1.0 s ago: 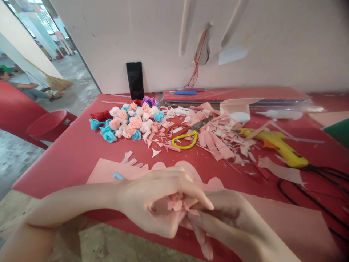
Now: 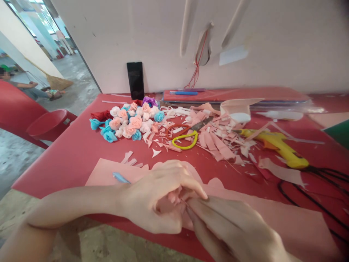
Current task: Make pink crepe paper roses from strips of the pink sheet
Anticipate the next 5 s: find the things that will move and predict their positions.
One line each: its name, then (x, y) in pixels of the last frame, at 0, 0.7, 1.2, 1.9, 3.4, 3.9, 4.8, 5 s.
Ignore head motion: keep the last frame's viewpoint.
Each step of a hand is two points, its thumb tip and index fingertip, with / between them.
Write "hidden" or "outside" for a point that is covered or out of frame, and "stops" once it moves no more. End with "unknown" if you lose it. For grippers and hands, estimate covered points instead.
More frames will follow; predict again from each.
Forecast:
pink crepe paper rose on a thin stem: (174, 196) (178, 201) (183, 211) (181, 218) (176, 193) (178, 191) (183, 179) (189, 179)
left hand: (180, 206)/(207, 206) (185, 188)/(190, 202) (188, 205)/(181, 205) (191, 212)/(180, 215) (176, 199)/(177, 203) (177, 196)/(175, 201) (188, 185)/(193, 168) (189, 183)/(191, 171)
right hand: (204, 213)/(183, 221) (203, 196)/(188, 214) (193, 200)/(179, 214) (193, 210)/(184, 223) (182, 196)/(194, 219) (182, 197)/(190, 220) (183, 181)/(183, 201) (185, 184)/(173, 196)

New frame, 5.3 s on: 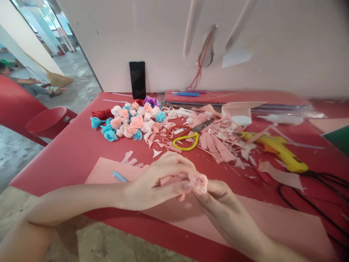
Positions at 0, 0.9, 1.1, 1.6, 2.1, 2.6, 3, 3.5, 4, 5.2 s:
pink crepe paper rose on a thin stem: (200, 183) (191, 188) (191, 184) (188, 177) (192, 194) (195, 195) (197, 199) (200, 209) (194, 199) (198, 207)
left hand: (195, 183)/(196, 193) (194, 191)/(191, 191) (194, 188)/(194, 189) (193, 180)/(190, 184) (192, 195)/(193, 199) (196, 200)/(189, 196) (194, 197)/(194, 201) (197, 207)/(197, 210) (195, 200)/(199, 199) (202, 204)/(193, 202)
right hand: (189, 186)/(174, 197) (187, 196)/(176, 198) (185, 195)/(176, 197) (193, 188)/(178, 189) (189, 205)/(181, 209) (186, 195)/(187, 210) (201, 191)/(194, 200) (204, 194)/(185, 201) (200, 187)/(187, 196) (211, 195)/(193, 204)

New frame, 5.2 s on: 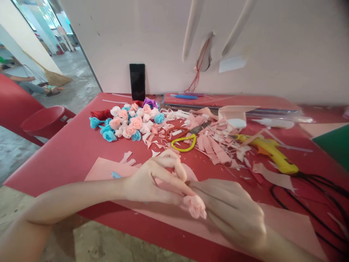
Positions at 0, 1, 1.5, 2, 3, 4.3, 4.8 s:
pink crepe paper rose on a thin stem: (195, 206) (197, 210) (195, 206) (194, 202) (207, 153) (212, 182) (217, 192)
rounded pink crepe paper petal: (189, 173) (189, 173) (189, 173) (189, 173) (189, 173) (200, 150) (213, 174)
left hand: (199, 203)/(190, 201) (198, 211)/(186, 209) (197, 206)/(185, 205) (200, 203)/(185, 200) (178, 172)/(189, 179) (193, 152)/(197, 149) (212, 177)/(221, 179)
right hand: (207, 194)/(191, 203) (209, 190)/(192, 208) (202, 196)/(181, 195) (198, 190)/(184, 195) (202, 161)/(206, 174) (210, 168)/(198, 173) (211, 180)/(203, 186)

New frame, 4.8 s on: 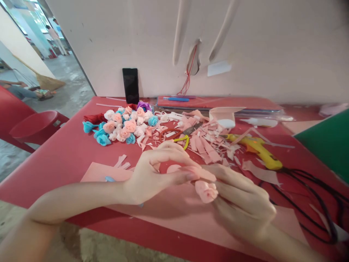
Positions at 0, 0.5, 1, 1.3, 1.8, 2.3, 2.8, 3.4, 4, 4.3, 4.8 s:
pink crepe paper rose on a thin stem: (206, 191) (205, 183) (207, 185) (206, 190) (205, 191) (204, 186) (201, 172) (202, 160) (199, 172) stops
rounded pink crepe paper petal: (201, 173) (203, 170) (204, 172) (206, 175) (206, 178) (202, 174) (198, 164) (196, 156) (193, 168) stops
left hand: (200, 176)/(207, 178) (193, 176)/(207, 184) (201, 181)/(204, 185) (203, 185)/(210, 189) (205, 189)/(217, 193) (200, 183)/(206, 190) (199, 181)/(207, 176) (192, 165)/(198, 163) (200, 177)/(190, 172) (201, 180)/(189, 171) (199, 186)/(183, 154)
right hand: (201, 179)/(193, 186) (199, 174)/(194, 184) (201, 173)/(195, 184) (207, 177)/(202, 191) (205, 176)/(201, 189) (202, 174)/(195, 185) (196, 172)/(196, 181) (192, 174)/(194, 177) (185, 191)/(191, 189) (184, 190)/(191, 190) (183, 188)/(194, 196)

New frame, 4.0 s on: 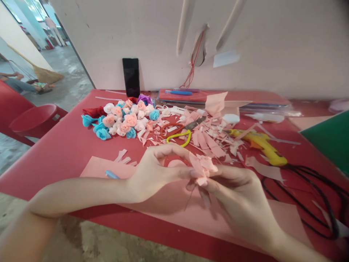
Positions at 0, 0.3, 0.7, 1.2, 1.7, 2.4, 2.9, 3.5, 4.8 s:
pink crepe paper rose on a thin stem: (203, 167) (202, 169) (201, 168) (189, 166) (185, 165) (181, 171) (179, 172) (179, 181) (188, 173)
rounded pink crepe paper petal: (196, 164) (196, 165) (196, 164) (195, 168) (193, 170) (190, 171) hidden hidden hidden
left hand: (205, 173)/(193, 168) (205, 176)/(193, 166) (203, 182)/(187, 149) (191, 175)/(187, 142) (189, 176)/(185, 153) (187, 184)/(203, 165) (185, 185)/(201, 163) (190, 204)/(211, 194) (193, 161)/(190, 172)
right hand: (187, 186)/(194, 184) (186, 186)/(194, 186) (186, 183)/(197, 191) (188, 174)/(192, 187) (184, 179)/(192, 181) (195, 180)/(195, 189) (196, 179)/(196, 193) (201, 195)/(189, 194) (204, 168)/(199, 182)

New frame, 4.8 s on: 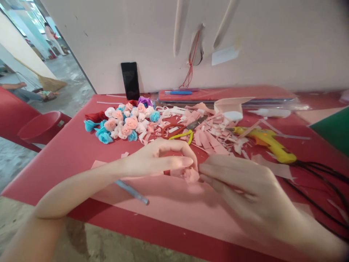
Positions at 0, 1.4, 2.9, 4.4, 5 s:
pink crepe paper rose on a thin stem: (190, 175) (227, 185) (211, 167) (214, 179) (212, 204)
left hand: (194, 162)/(191, 173) (210, 183)/(208, 188) (201, 167)/(195, 168) (194, 161)/(190, 167) (214, 185)/(210, 207)
right hand: (205, 169)/(201, 184) (225, 174)/(221, 197) (208, 175)/(217, 197) (212, 186)/(213, 204) (215, 186)/(210, 202)

